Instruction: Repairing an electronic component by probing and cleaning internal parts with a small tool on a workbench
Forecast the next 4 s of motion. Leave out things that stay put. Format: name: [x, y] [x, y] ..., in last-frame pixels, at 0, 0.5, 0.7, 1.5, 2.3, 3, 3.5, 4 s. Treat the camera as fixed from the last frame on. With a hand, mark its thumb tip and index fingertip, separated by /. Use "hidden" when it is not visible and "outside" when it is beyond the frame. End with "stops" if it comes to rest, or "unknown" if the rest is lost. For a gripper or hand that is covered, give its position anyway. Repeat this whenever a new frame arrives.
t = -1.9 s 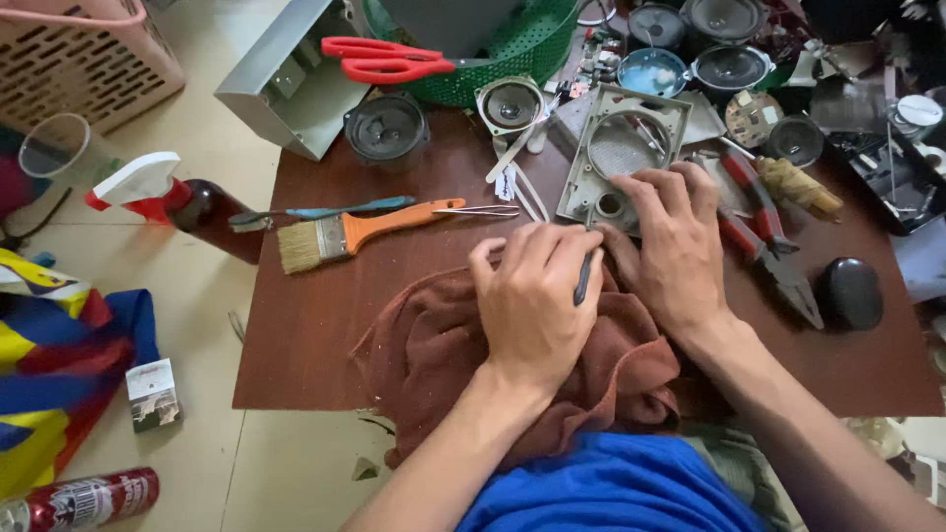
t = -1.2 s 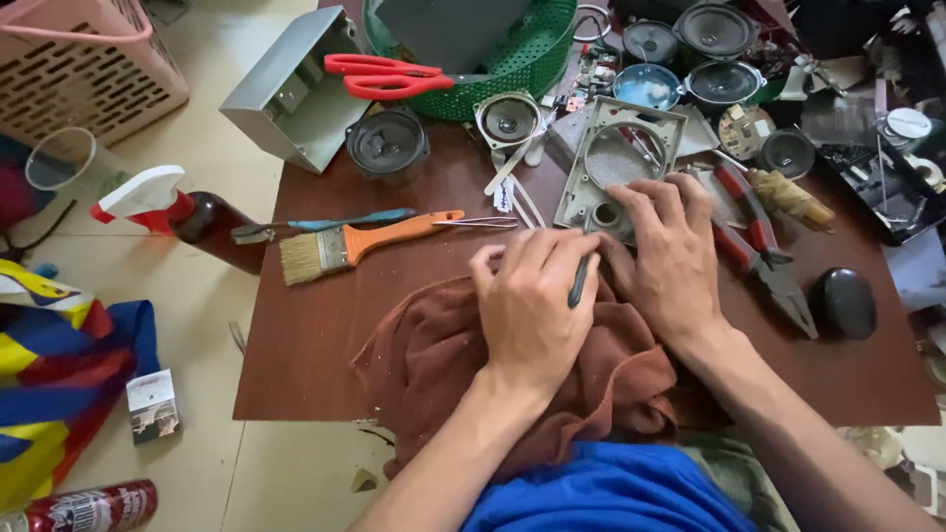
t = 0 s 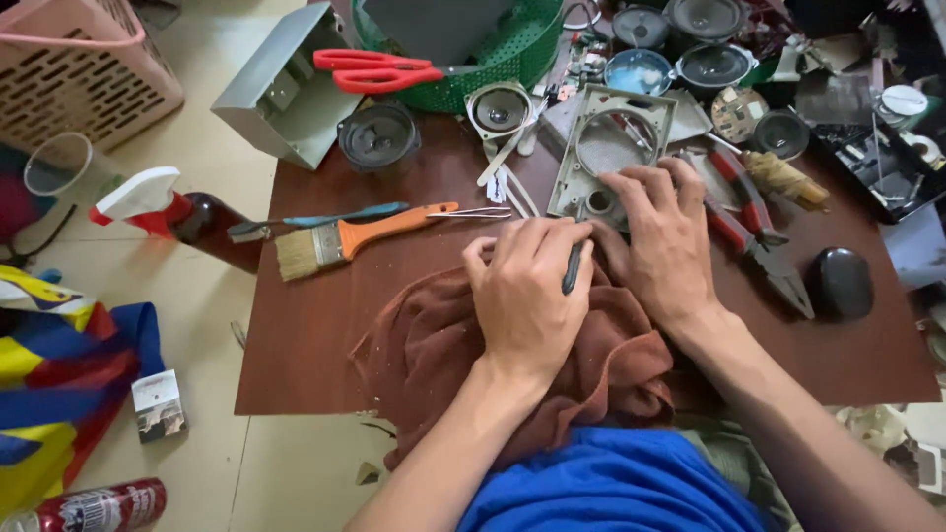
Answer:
small black-handled screwdriver: [573, 263] [576, 254] [579, 249] [579, 265] [589, 260] [586, 256] [590, 245] [536, 264]
left hand: [586, 248]/[586, 234] [589, 236]/[592, 226] [589, 233]/[592, 221] [588, 246]/[588, 236] [593, 241]/[590, 233] [588, 241]/[589, 230] [599, 231]/[597, 217] [563, 255]/[556, 243]

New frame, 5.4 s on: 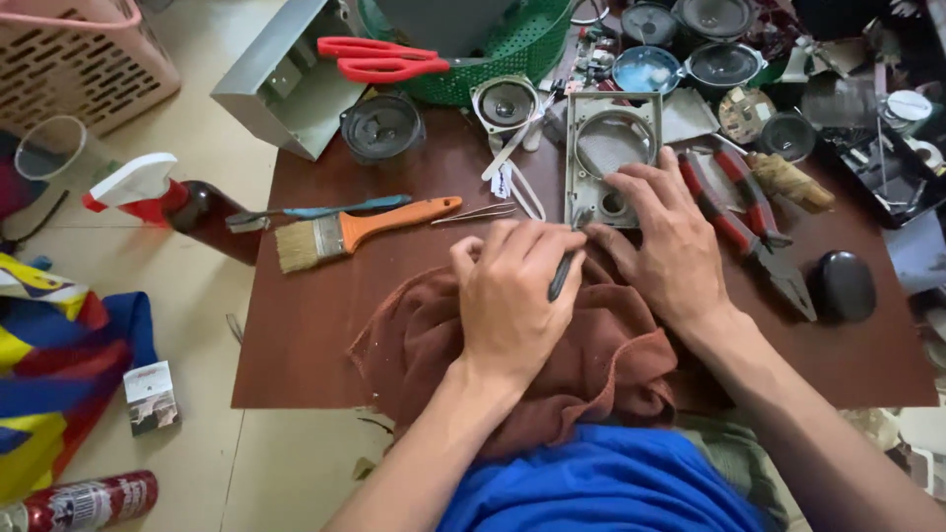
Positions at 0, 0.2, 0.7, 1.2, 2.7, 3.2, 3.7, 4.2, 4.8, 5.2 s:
small black-handled screwdriver: [563, 269] [569, 268] [572, 261] [576, 271] [577, 273] [576, 267] [580, 257] stops
left hand: [578, 257]/[580, 244] [584, 255]/[589, 242] [587, 245]/[591, 234] [586, 249]/[587, 243] [589, 253]/[590, 244] [590, 253]/[591, 239] [590, 241]/[592, 232] [586, 235]/[587, 227] [588, 245]/[591, 232] [583, 243]/[585, 230]

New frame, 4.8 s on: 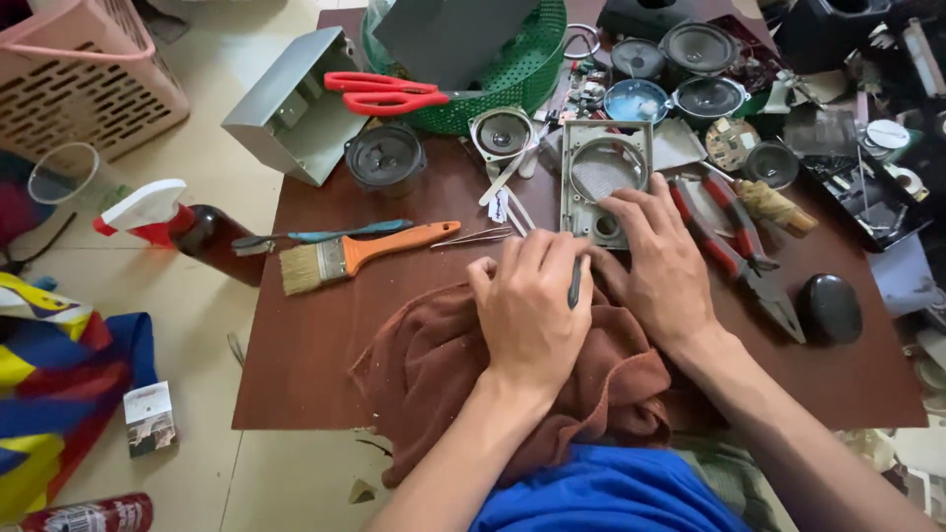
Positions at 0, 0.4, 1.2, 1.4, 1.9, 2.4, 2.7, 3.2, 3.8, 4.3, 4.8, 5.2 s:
small black-handled screwdriver: [575, 278] [572, 275] [572, 277] [569, 277] [569, 272] [567, 274] [568, 276] [566, 271] [564, 274] [566, 271] [565, 259] [566, 273]
left hand: [583, 264]/[586, 252] [578, 262]/[580, 250] [579, 263]/[580, 250] [579, 264]/[580, 251] [580, 252]/[579, 245] [579, 258]/[579, 248] [579, 261]/[580, 250] [579, 256]/[579, 246] [577, 258]/[578, 249] [581, 257]/[581, 245] [579, 245]/[578, 237] [580, 260]/[579, 251]

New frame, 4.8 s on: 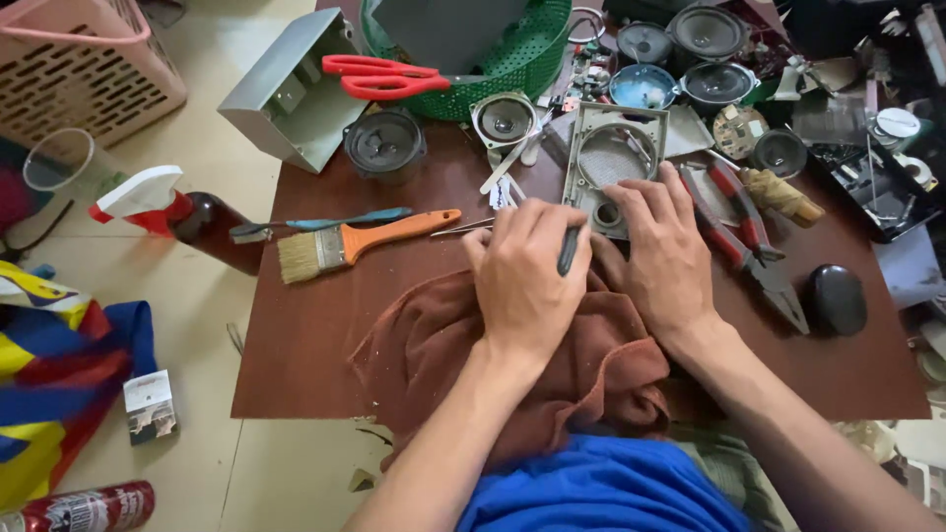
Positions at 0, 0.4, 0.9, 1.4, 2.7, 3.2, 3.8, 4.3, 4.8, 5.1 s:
small black-handled screwdriver: [569, 247] [571, 261] [573, 254] [574, 252] [572, 247] [568, 254] [566, 256] [563, 262] [556, 258] [541, 249]
left hand: [584, 233]/[583, 224] [584, 248]/[584, 239] [588, 240]/[586, 229] [586, 239]/[584, 228] [584, 232]/[584, 224] [584, 237]/[583, 230] [583, 244]/[585, 235] [581, 245]/[581, 235] [574, 246]/[571, 234] [568, 233]/[562, 223]

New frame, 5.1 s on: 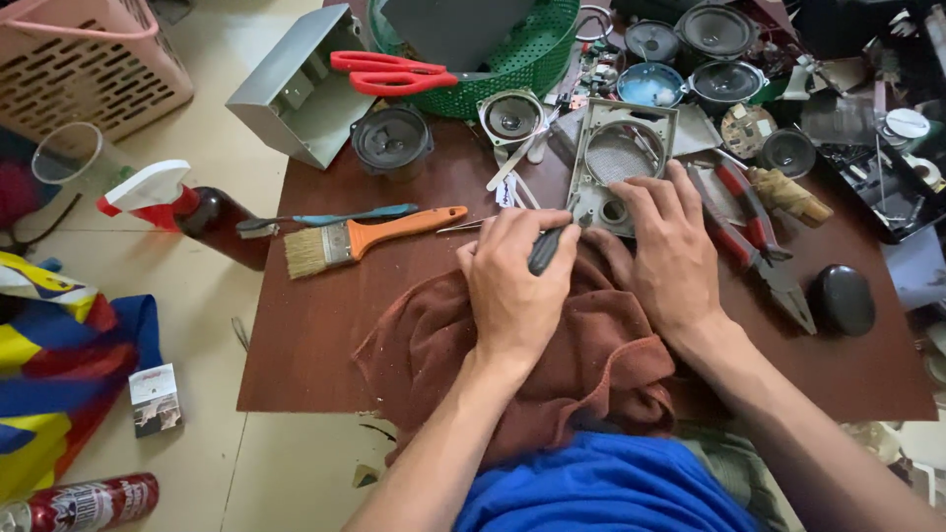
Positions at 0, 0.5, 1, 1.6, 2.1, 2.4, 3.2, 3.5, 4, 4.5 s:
small black-handled screwdriver: [547, 247] [563, 252] [564, 255] [565, 262] [567, 258] [570, 261] [569, 229] [562, 233] [557, 239] [565, 238]
left hand: [575, 231]/[569, 220] [586, 238]/[581, 224] [585, 241]/[583, 228] [586, 246]/[584, 236] [585, 244]/[582, 233] [589, 244]/[587, 236] [592, 228]/[594, 214] [585, 232]/[588, 216] [583, 240]/[586, 223] [590, 233]/[593, 218]

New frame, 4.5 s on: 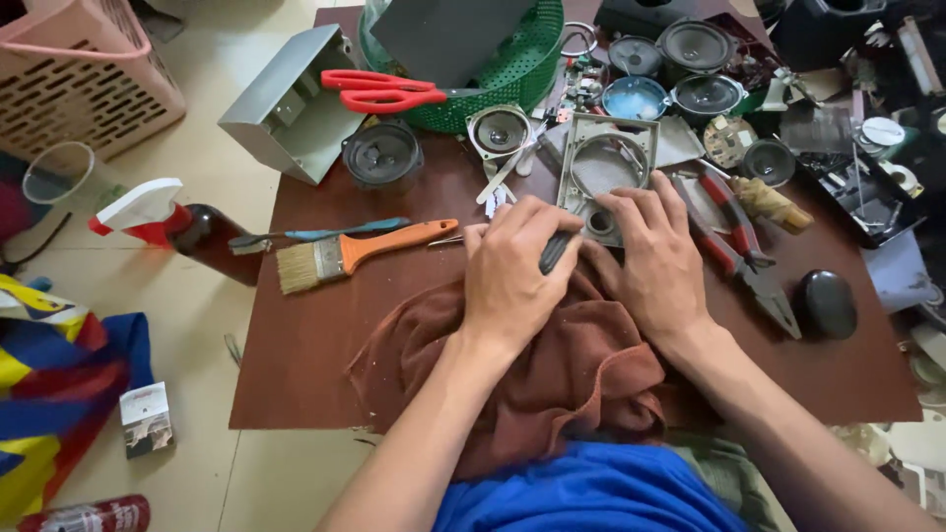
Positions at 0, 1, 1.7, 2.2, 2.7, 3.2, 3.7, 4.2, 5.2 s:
small black-handled screwdriver: [556, 248] [544, 228] [521, 238] [477, 273] [478, 289] stops
grey plastic speaker front panel: [606, 180] [609, 178] [608, 180] [608, 178] [608, 179] [609, 180] [486, 154] [315, 153] [336, 169]
blue toothbrush: [319, 233] [319, 233] [319, 233] [319, 233] [309, 231] [301, 261] [204, 209] [179, 257] [227, 235]
left hand: [579, 244]/[581, 229] [566, 237]/[571, 218] [560, 228]/[552, 215] [473, 239]/[486, 256] [384, 229]/[373, 221] [383, 218]/[379, 226] [291, 283]/[287, 275] [154, 299]/[151, 355] [203, 251]/[188, 317]
right hand: [585, 246]/[601, 200] [579, 245]/[602, 197] [579, 244]/[603, 194] [577, 245]/[608, 193] [576, 242]/[605, 193] [578, 246]/[608, 192] [458, 251]/[481, 182] [298, 241]/[316, 173] [322, 248]/[333, 194]

